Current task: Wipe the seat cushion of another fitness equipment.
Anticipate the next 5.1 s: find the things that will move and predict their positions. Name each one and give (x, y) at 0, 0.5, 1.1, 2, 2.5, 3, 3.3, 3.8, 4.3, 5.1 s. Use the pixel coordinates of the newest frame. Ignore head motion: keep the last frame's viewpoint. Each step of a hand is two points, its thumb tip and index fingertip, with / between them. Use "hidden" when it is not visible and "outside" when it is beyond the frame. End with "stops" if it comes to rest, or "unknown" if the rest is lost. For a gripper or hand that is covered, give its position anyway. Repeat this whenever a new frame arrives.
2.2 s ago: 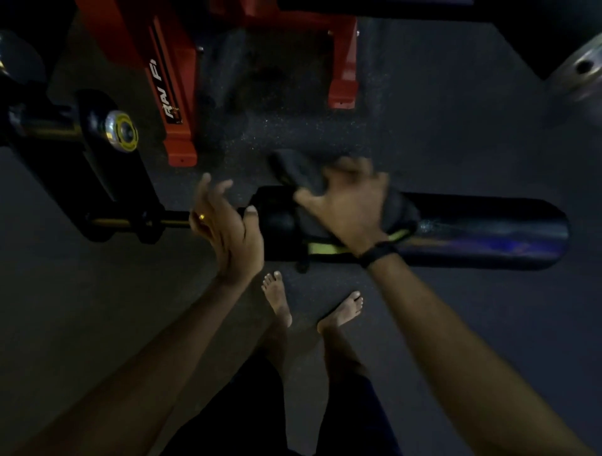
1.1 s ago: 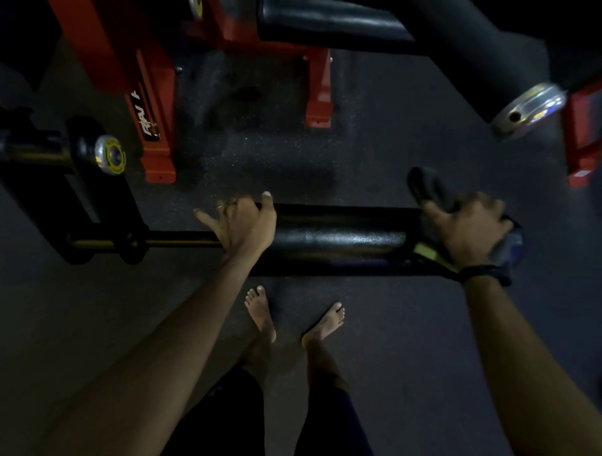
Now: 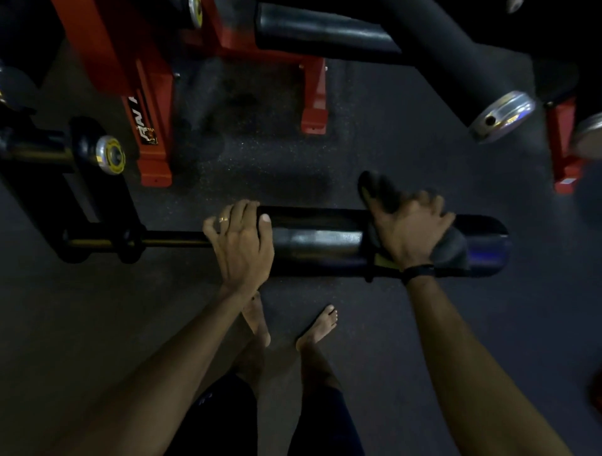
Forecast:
gray and green cleaning cloth: (412, 230) (375, 235) (286, 230) (285, 231) (409, 235) (300, 247) (429, 258) outside outside hidden
left hand: (262, 215)/(257, 208) (242, 188)/(244, 194) (239, 233)/(237, 217) (238, 244)/(234, 224) (255, 201)/(253, 213) (209, 273)/(211, 241) (311, 253)/(313, 222) outside/(601, 267) outside outside
right hand: (377, 199)/(400, 210) (337, 216)/(361, 212) (238, 212)/(266, 206) (230, 213)/(260, 206) (371, 205)/(394, 215) (259, 233)/(289, 220) (388, 229)/(405, 239) outside outside unknown

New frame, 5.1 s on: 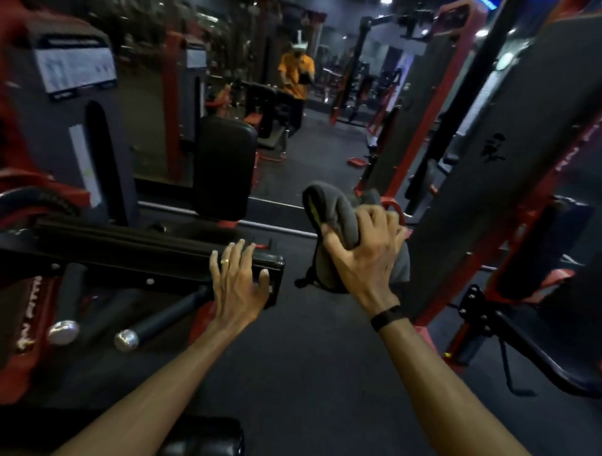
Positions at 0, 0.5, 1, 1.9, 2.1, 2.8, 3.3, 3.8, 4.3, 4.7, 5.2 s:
gray and green cleaning cloth: (356, 240) (253, 264) (267, 261) (174, 250) (144, 243) (46, 234) (129, 232) (81, 225) (72, 226) (129, 231) (227, 253)
left hand: (266, 266)/(249, 252) (198, 246)/(182, 238) (219, 252)/(193, 256) (160, 237)/(118, 250) (142, 225)/(97, 242) (127, 216)/(77, 230) (149, 213)/(103, 248) (156, 203)/(113, 226) (160, 199)/(117, 218) (165, 202)/(125, 215) (258, 226)/(230, 244)
right hand: (329, 227)/(347, 221) (231, 267)/(227, 236) (254, 274)/(236, 248) (160, 255)/(139, 230) (121, 244)/(103, 224) (30, 236)/(18, 223) (132, 231)/(102, 226) (82, 210)/(59, 218) (69, 204)/(37, 216) (129, 217)/(98, 223) (224, 245)/(203, 239)

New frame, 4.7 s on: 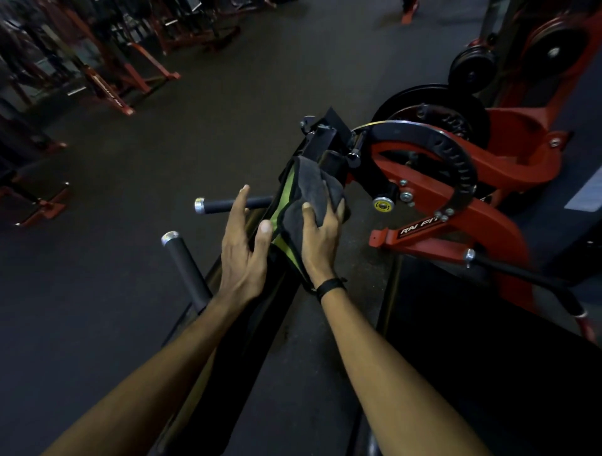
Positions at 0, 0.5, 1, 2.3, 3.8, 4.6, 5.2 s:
gray and green cleaning cloth: (307, 214) (239, 339) (193, 416) (321, 172) (215, 371) (446, 424) (455, 390)
left hand: (264, 217)/(243, 186) (149, 375)/(153, 311) outside/(66, 392) (248, 230)/(239, 206) (84, 364)/(121, 296) (339, 385)/(348, 295) (395, 326)/(373, 290)
right hand: (303, 202)/(318, 186) (240, 331)/(264, 299) (177, 406)/(200, 361) (303, 162)/(310, 159) (170, 346)/(201, 353) (466, 406)/(455, 405) (455, 359)/(483, 337)

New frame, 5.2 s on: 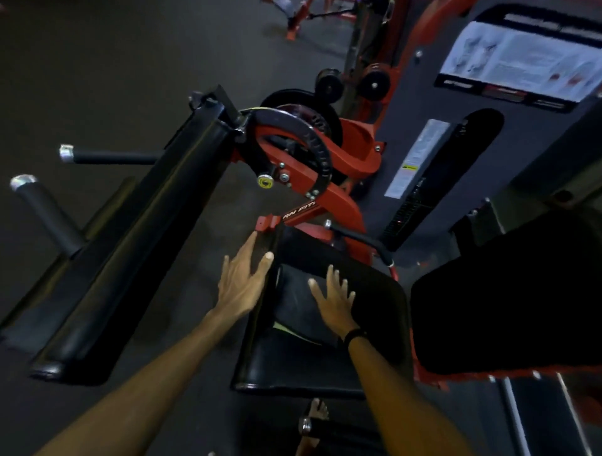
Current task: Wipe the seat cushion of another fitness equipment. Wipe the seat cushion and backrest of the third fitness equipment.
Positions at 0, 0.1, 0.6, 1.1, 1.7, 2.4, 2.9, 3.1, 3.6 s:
gray and green cleaning cloth: (310, 306) (312, 302) (304, 303) (296, 242) (280, 240) (282, 236) (266, 297) (259, 346) (288, 325)
left hand: (268, 252)/(253, 231) (270, 262)/(254, 246) (248, 303)/(239, 311) (250, 298)/(232, 308) (248, 299)/(226, 307) (247, 297)/(225, 305) (225, 314)/(205, 315) (212, 332)/(192, 330) (230, 330)/(216, 324)
right hand: (311, 282)/(329, 268) (313, 282)/(326, 269) (271, 314)/(296, 285) (276, 245)/(280, 232) (260, 251)/(269, 247) (254, 249)/(265, 239) (231, 321)/(242, 318) (225, 376)/(229, 365) (266, 324)/(275, 308)

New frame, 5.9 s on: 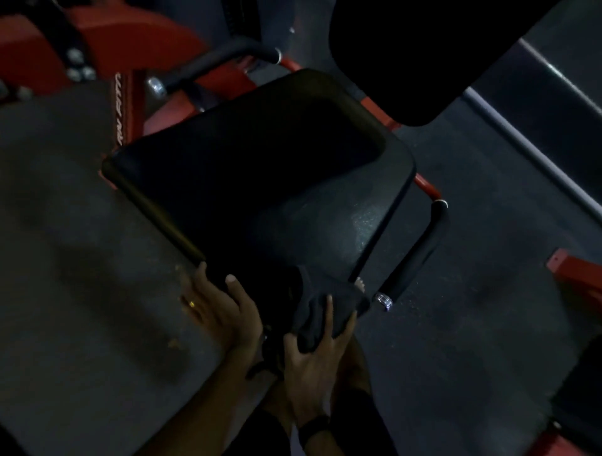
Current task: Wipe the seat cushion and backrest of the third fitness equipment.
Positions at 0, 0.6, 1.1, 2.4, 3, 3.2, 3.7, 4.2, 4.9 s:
gray and green cleaning cloth: (315, 315) (368, 222) (383, 193) (387, 165) (388, 162) (363, 210) (374, 204) (391, 151) (350, 147)
left hand: (227, 274)/(206, 264) (276, 202)/(255, 173) (272, 201)/(251, 178) (268, 205)/(252, 186) (268, 205)/(252, 185) (268, 203)/(250, 186) (269, 205)/(251, 186) (268, 205)/(251, 187) (265, 202)/(250, 182)
right hand: (289, 325)/(327, 287) (362, 220)/(390, 209) (384, 184)/(407, 173) (372, 143)/(390, 134) (376, 146)/(392, 137) (352, 215)/(364, 193) (374, 203)/(394, 183) (375, 122)/(394, 129) (321, 131)/(330, 119)

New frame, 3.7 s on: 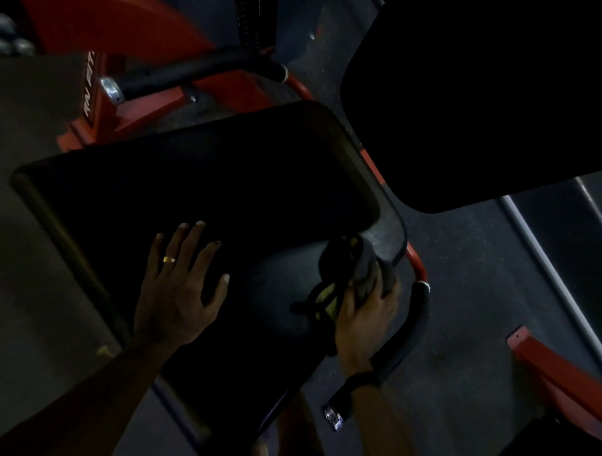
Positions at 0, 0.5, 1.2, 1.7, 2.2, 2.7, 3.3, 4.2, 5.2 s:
gray and green cleaning cloth: (350, 284) (384, 221) (339, 209) (330, 215) (364, 221) (369, 230) (368, 217) (305, 249) (303, 120)
left hand: (223, 272)/(209, 240) (223, 270)/(209, 240) (220, 267)/(208, 235) (219, 264)/(197, 227) (217, 263)/(194, 229) (217, 263)/(197, 230) (218, 264)/(200, 229) (217, 265)/(198, 230) (148, 203)/(129, 170)
right hand: (350, 285)/(378, 266) (374, 187)/(393, 194) (310, 184)/(324, 170) (312, 189)/(325, 187) (356, 187)/(366, 192) (345, 216)/(355, 205) (354, 201)/(369, 200) (284, 259)/(282, 221) (283, 113)/(293, 101)

